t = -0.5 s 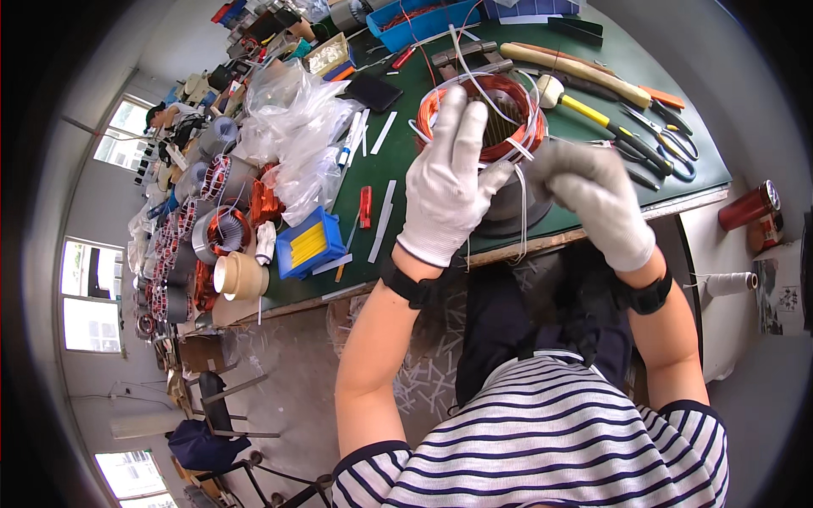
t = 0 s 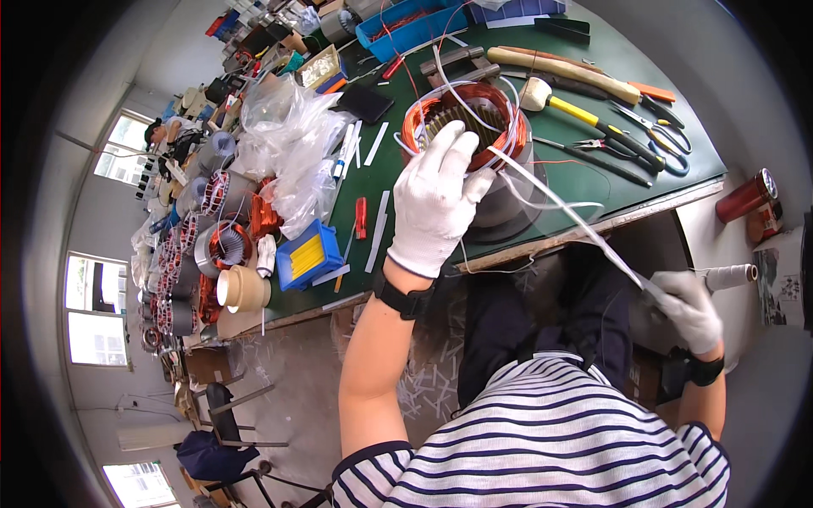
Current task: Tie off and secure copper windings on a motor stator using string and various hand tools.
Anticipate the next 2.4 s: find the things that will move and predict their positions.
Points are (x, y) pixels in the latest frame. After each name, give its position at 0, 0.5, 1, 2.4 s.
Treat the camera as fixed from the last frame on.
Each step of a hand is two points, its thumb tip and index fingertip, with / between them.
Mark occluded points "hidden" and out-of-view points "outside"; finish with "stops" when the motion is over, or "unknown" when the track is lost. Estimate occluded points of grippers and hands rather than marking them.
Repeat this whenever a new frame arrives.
white lacing string: (572, 213) (559, 265) (530, 211) (548, 224)
left hand: (488, 172)/(472, 136) (490, 168)/(477, 136) (498, 182)/(494, 164) (515, 142)/(513, 140)
right hand: (655, 299)/(661, 307) (652, 319)/(654, 316) (539, 159)/(533, 139) (536, 127)/(527, 129)

